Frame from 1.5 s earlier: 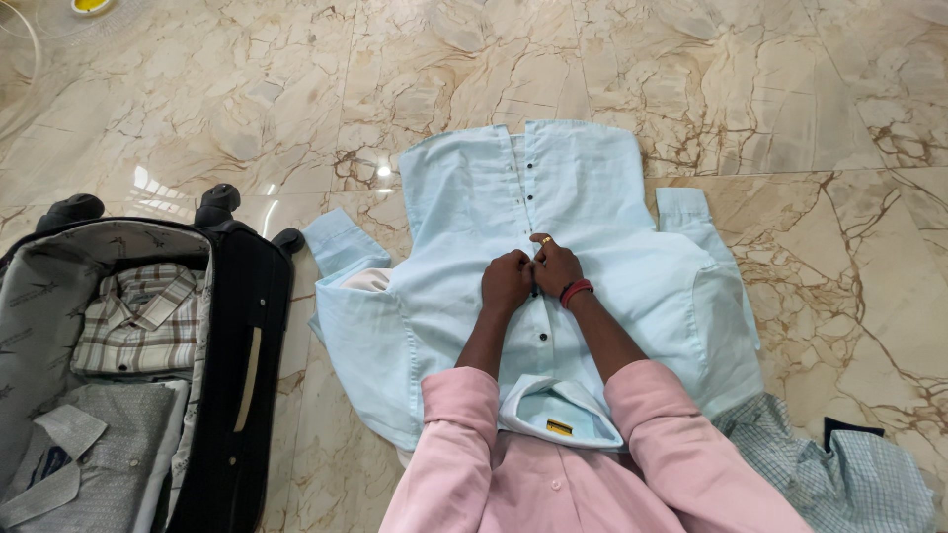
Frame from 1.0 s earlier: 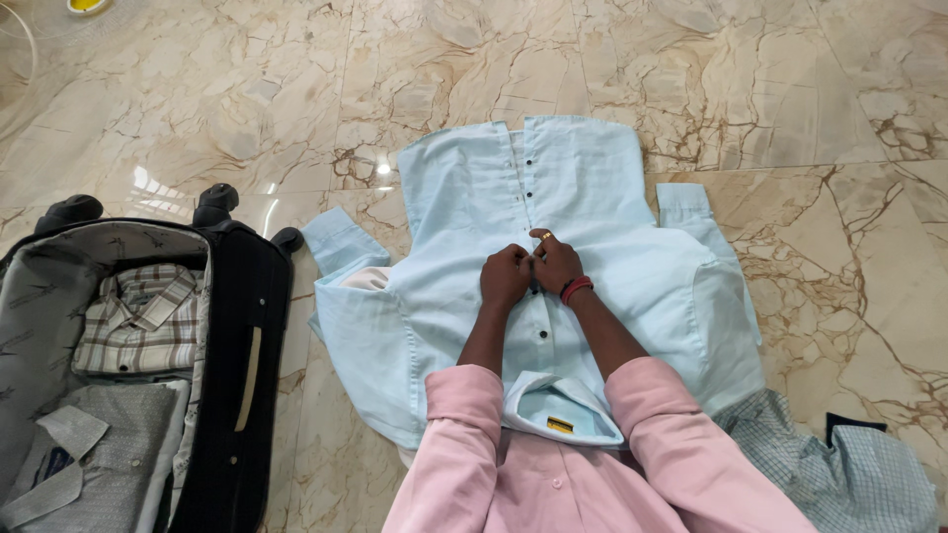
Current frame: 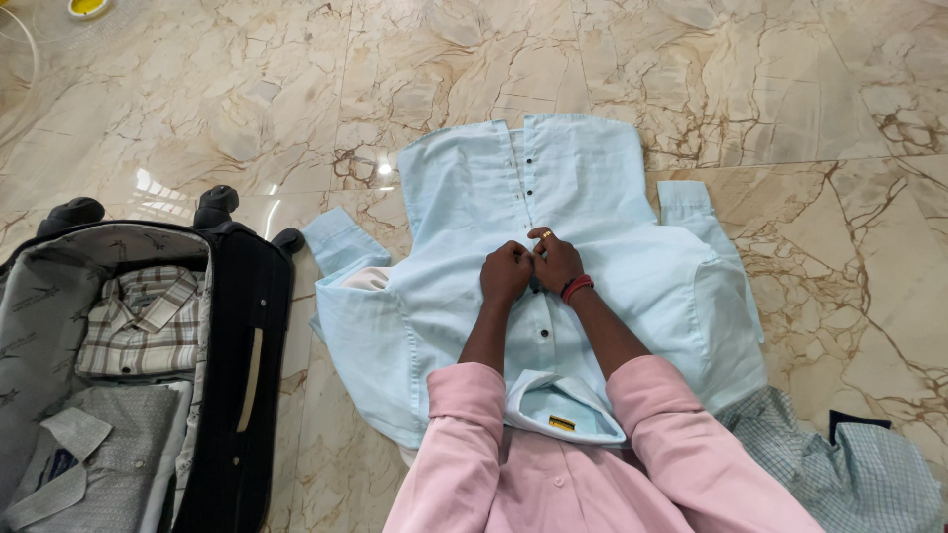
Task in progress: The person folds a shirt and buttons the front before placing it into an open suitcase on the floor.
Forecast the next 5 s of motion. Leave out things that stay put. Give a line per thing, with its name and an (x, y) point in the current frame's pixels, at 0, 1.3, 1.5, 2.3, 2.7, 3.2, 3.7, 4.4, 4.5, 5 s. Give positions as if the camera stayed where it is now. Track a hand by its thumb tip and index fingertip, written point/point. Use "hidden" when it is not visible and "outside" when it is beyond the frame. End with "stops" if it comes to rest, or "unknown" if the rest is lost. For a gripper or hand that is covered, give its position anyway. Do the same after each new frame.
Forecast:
light blue button-up shirt: (533, 268) (533, 267) (532, 266) (530, 272) (536, 283) (539, 257) (499, 96) (501, 180) (504, 183) (499, 199)
left hand: (528, 255)/(525, 256) (527, 259)/(523, 254) (526, 256)/(524, 250) (375, 392)/(371, 434) (355, 397)/(359, 412) (342, 214)/(335, 250) (202, 54)/(229, 87) (369, 268)/(358, 296) (364, 265)/(356, 294) (343, 299)/(345, 325)
right hand: (535, 253)/(532, 237) (537, 255)/(532, 234) (537, 253)/(534, 231) (712, 396)/(720, 424) (761, 368)/(745, 329) (752, 184)/(751, 184) (826, 14)/outside (677, 235)/(708, 253) (681, 237)/(708, 256) (695, 265)/(703, 260)

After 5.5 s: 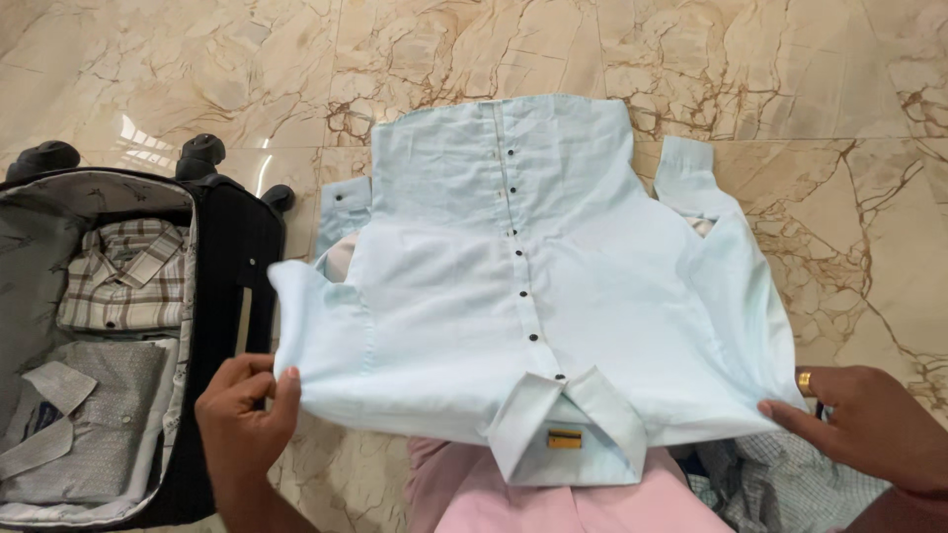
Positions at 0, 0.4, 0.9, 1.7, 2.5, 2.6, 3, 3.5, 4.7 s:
left hand: (293, 370)/(288, 384) (416, 270)/(402, 260) (523, 234)/(499, 217) (510, 228)/(504, 224) (498, 221)/(500, 217) (497, 221)/(500, 216) (497, 200)/(497, 197) (505, 210)/(493, 198) (511, 224)/(506, 213)
right hand: (765, 411)/(802, 414) (668, 333)/(666, 311) (532, 233)/(531, 211) (521, 232)/(517, 225) (518, 224)/(520, 222) stops

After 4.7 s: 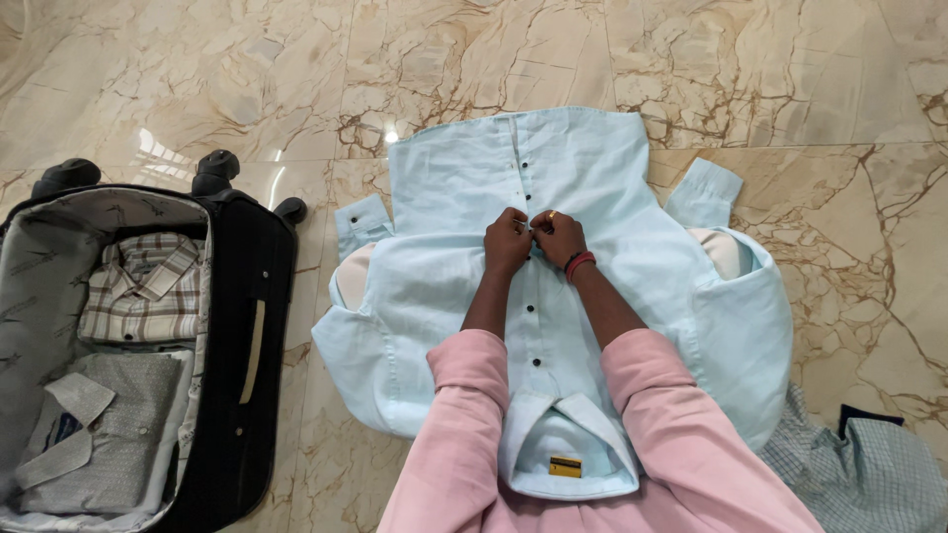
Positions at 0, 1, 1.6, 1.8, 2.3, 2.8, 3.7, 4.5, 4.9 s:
right hand: (536, 229)/(533, 224) (539, 229)/(535, 221) (539, 229)/(534, 220) (538, 229)/(536, 219) (541, 231)/(537, 218) (541, 231)/(538, 217) (537, 232)/(536, 215) (533, 234)/(535, 215) (542, 227)/(545, 206)

